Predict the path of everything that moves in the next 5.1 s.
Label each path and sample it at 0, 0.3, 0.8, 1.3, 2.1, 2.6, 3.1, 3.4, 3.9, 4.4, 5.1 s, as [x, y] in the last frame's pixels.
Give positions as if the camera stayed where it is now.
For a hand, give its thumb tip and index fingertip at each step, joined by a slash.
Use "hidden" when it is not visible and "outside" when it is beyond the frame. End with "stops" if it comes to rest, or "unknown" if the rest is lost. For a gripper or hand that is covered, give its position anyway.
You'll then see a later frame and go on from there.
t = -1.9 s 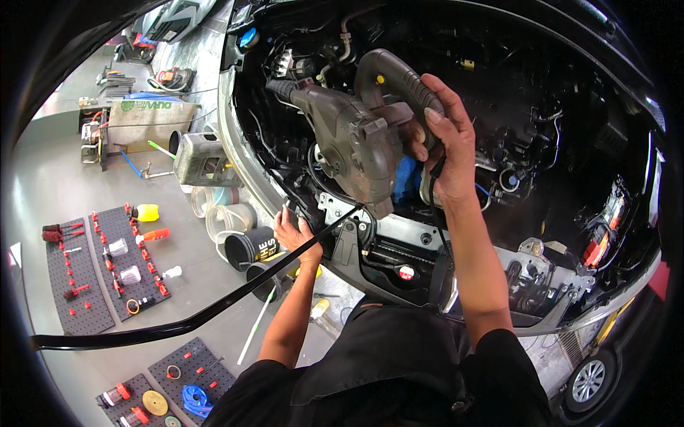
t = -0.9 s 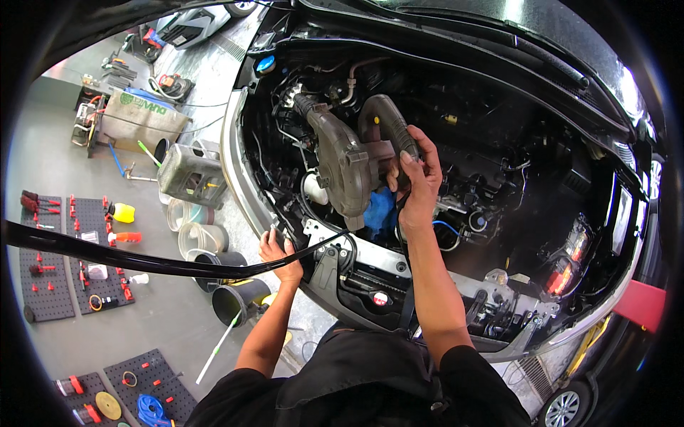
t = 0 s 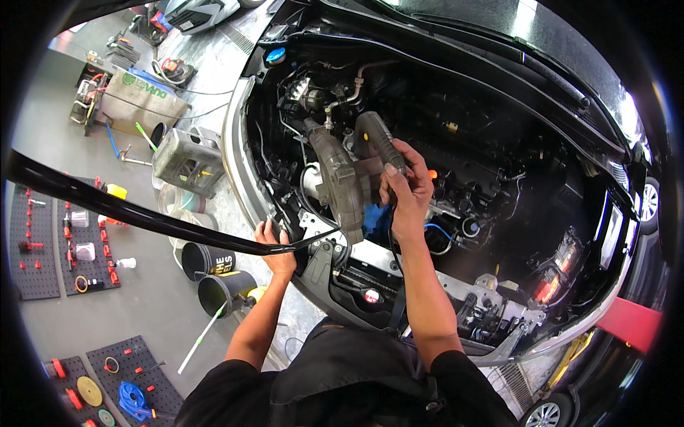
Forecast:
gray handheld electric air blower: [344, 181] [349, 184] [379, 179] [384, 182] [381, 173] [389, 169] [387, 201] [381, 189] [382, 182] [384, 174] [418, 178]
right hand: [386, 167]/[391, 143] [388, 161]/[392, 137] [437, 172]/[445, 146] [438, 177]/[446, 151] [425, 173]/[437, 147] [428, 167]/[441, 143] [435, 186]/[443, 162] [434, 188]/[444, 161] [428, 191]/[443, 163] [437, 185]/[454, 153] [473, 189]/[492, 161]

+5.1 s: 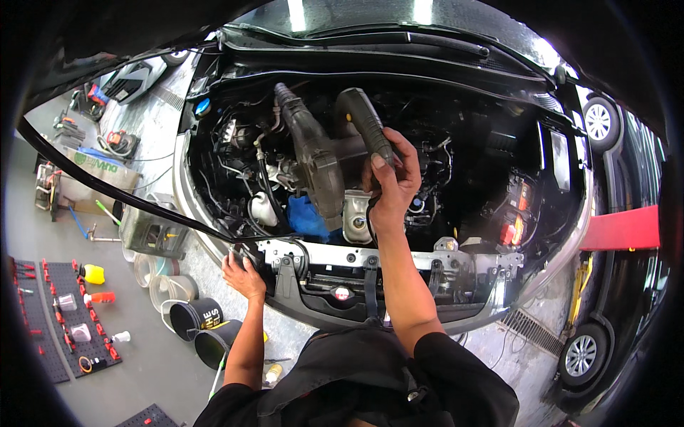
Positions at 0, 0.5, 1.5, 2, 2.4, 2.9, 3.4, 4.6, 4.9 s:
gray handheld electric air blower: [324, 165] [427, 181] [531, 211] [518, 241] [509, 283] [493, 339] [443, 388] [230, 374] [211, 361]
left hand: [246, 259]/[231, 252] [242, 256]/[227, 250] [240, 254]/[227, 248] [242, 250]/[228, 245] [245, 248]/[232, 243] [327, 316]/[324, 306] [425, 357]/[450, 342] [219, 365]/[230, 356] [205, 356]/[200, 344]
right hand: [372, 157]/[384, 130] [475, 195]/[490, 174] [563, 242]/[575, 237] [557, 258]/[568, 248] [561, 293]/[571, 275] [548, 344]/[561, 315] [489, 406]/[476, 382] [247, 402]/[249, 377] [234, 383]/[232, 364]

